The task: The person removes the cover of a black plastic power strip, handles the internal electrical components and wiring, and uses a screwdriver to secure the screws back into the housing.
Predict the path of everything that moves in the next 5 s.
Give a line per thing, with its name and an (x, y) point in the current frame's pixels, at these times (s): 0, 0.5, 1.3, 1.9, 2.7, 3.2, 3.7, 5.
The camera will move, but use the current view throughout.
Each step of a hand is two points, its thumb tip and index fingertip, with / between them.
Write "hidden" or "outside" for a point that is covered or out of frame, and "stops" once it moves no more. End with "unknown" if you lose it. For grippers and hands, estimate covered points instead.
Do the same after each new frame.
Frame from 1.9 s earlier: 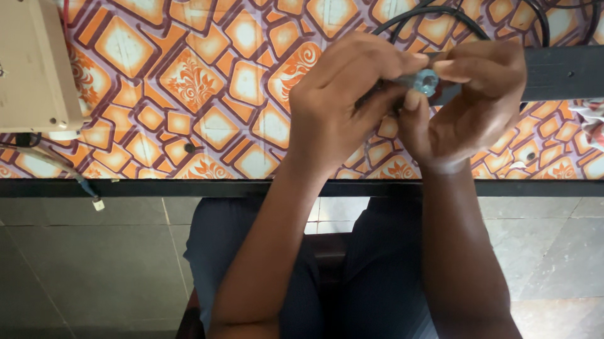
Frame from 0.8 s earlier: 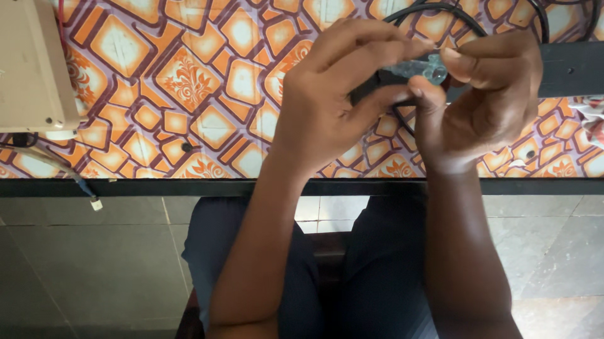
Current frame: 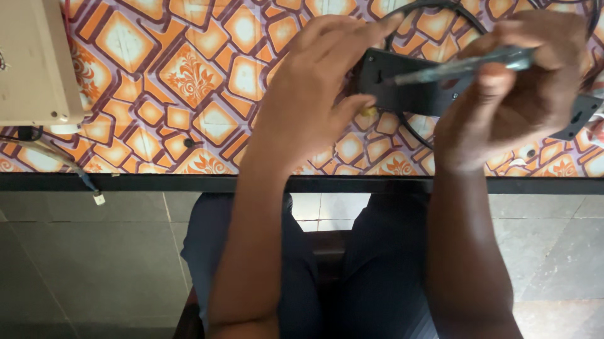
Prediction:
black power strip with cord: (477, 94) (430, 83) (383, 61) (382, 62) (386, 63) (386, 64) (386, 70) (400, 22)
translucent blue screwdriver: (460, 69) (520, 47) (398, 58) (400, 60) (400, 63) (397, 68) (391, 81) hidden
left hand: (373, 104)/(386, 21) (335, 106)/(341, 35) (366, 91)/(373, 28) (368, 91)/(373, 27) (369, 91)/(374, 30) (359, 76)/(381, 28) (372, 78)/(361, 58) (364, 20)/(355, 7)
right hand: (479, 65)/(499, 32) (580, 26)/(566, 3) (374, 57)/(419, 31) (377, 60)/(421, 27) (367, 72)/(402, 41) (363, 80)/(406, 42) (355, 105)/(390, 51) (415, 28)/(436, 3)

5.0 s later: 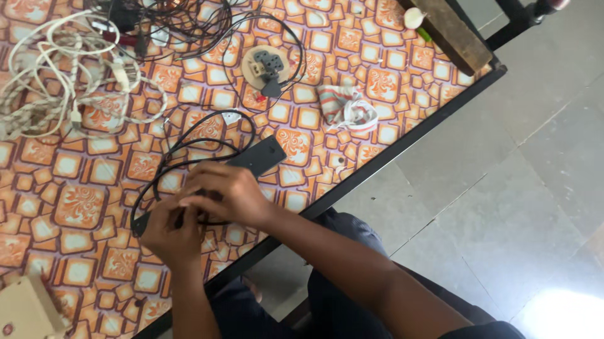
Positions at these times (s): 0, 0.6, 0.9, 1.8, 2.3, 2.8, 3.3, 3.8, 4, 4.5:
black power strip with cord: (210, 186) (213, 190) (216, 192) (222, 187) (220, 190) (221, 191) (221, 191) (224, 190) (223, 190) (217, 194)
left hand: (190, 199)/(181, 199) (199, 200)/(189, 192) (197, 201)/(189, 194) (204, 198)/(195, 190) (205, 197)/(195, 189) (211, 200)/(196, 193) (208, 199)/(199, 192) (207, 200)/(199, 191) (203, 201)/(199, 190) (204, 206)/(187, 191)
right hand: (185, 204)/(186, 190) (190, 198)/(206, 185) (194, 199)/(214, 186) (199, 196)/(187, 192) (198, 194)/(198, 183) (197, 202)/(202, 192) (199, 193)/(201, 185) (204, 192)/(189, 190) (203, 195)/(192, 190) (202, 200)/(204, 189)

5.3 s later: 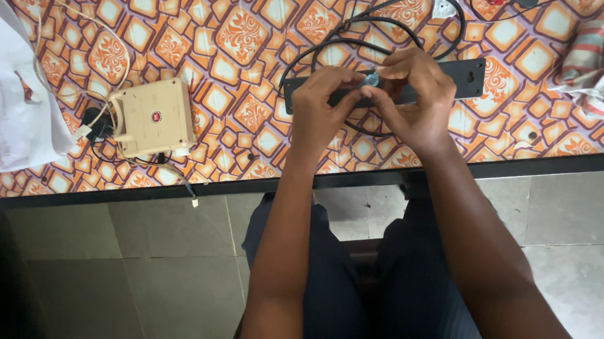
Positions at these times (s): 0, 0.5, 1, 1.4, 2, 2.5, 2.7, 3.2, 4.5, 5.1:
right hand: (364, 86)/(387, 76) (363, 85)/(386, 75) (364, 85)/(385, 76) (367, 83)/(383, 61) (374, 75)/(373, 64) (372, 77)/(375, 68) (370, 75)/(378, 68) (369, 77)/(381, 69) (376, 74)/(388, 73) (381, 80)/(379, 63)

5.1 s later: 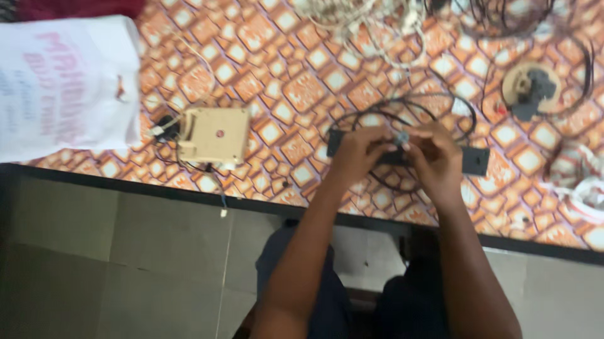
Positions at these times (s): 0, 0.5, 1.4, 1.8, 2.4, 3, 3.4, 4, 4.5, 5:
black power strip with cord: (408, 153) (405, 147) (403, 150) (403, 156) (414, 162) (401, 173) (474, 198) outside outside outside
translucent blue screwdriver: (401, 138) (401, 137) (468, 129) (450, 108) (472, 84) outside outside outside outside outside
left hand: (390, 147)/(387, 133) (386, 143)/(391, 131) (386, 132)/(392, 125) (385, 128)/(390, 121) (387, 133)/(392, 127) (381, 187)/(386, 154) (446, 207)/(454, 179) outside outside outside
right hand: (406, 144)/(407, 132) (403, 140)/(405, 128) (498, 121)/(496, 118) (438, 107)/(442, 103) (461, 88)/(468, 82) outside outside outside outside outside

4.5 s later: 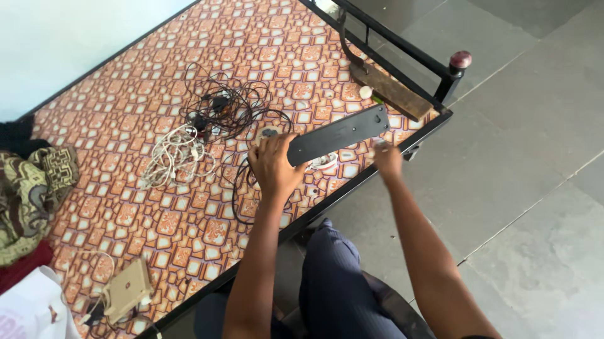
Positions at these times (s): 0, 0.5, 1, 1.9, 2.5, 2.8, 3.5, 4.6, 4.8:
black power strip with cord: (323, 140) (338, 139) (355, 136) (362, 139) (365, 145) (363, 144) (379, 146) (365, 149) (368, 150)
translucent blue screwdriver: (378, 144) (453, 160) (416, 158) (421, 163) (419, 169) (428, 168) (442, 170) (432, 164) (464, 173)
left hand: (307, 161)/(294, 134) (312, 158)/(309, 131) (328, 151)/(331, 124) (332, 147)/(339, 126) (336, 152)/(344, 132) (333, 155)/(338, 131) (343, 154)/(351, 138) (333, 158)/(344, 139) (337, 163)/(341, 140)
right hand: (373, 141)/(374, 148) (457, 154)/(447, 147) (412, 158)/(414, 151) (412, 157)/(418, 152) (410, 158)/(418, 164) (422, 157)/(424, 162) (450, 160)/(434, 162) (424, 154)/(425, 152) (466, 167)/(455, 161)

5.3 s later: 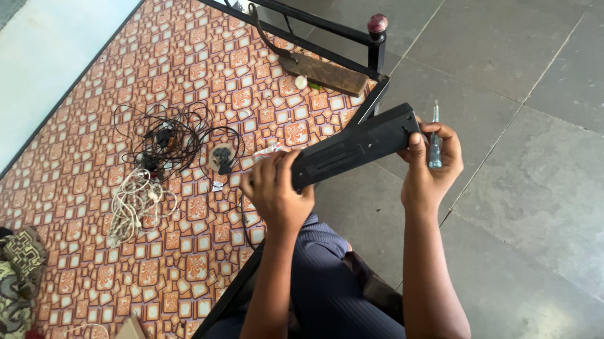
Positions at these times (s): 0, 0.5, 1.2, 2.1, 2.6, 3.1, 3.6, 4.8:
black power strip with cord: (332, 156) (328, 166) (333, 168) (340, 168) (337, 172) (332, 171) (325, 182) (267, 222)
translucent blue screwdriver: (435, 137) (459, 132) (458, 169) (460, 177) (464, 173) (459, 172) (430, 167) (337, 187)
left hand: (308, 176)/(294, 150) (338, 173)/(340, 130) (343, 177)/(360, 132) (347, 163)/(374, 131) (346, 168)/(373, 134) (342, 169)/(370, 132) (338, 175)/(362, 138) (276, 211)/(269, 186)
right hand: (417, 134)/(424, 129) (418, 148)/(462, 117) (465, 170)/(440, 159) (454, 170)/(443, 161) (464, 166)/(454, 149) (451, 160)/(460, 166) (423, 157)/(418, 160) (334, 193)/(335, 187)

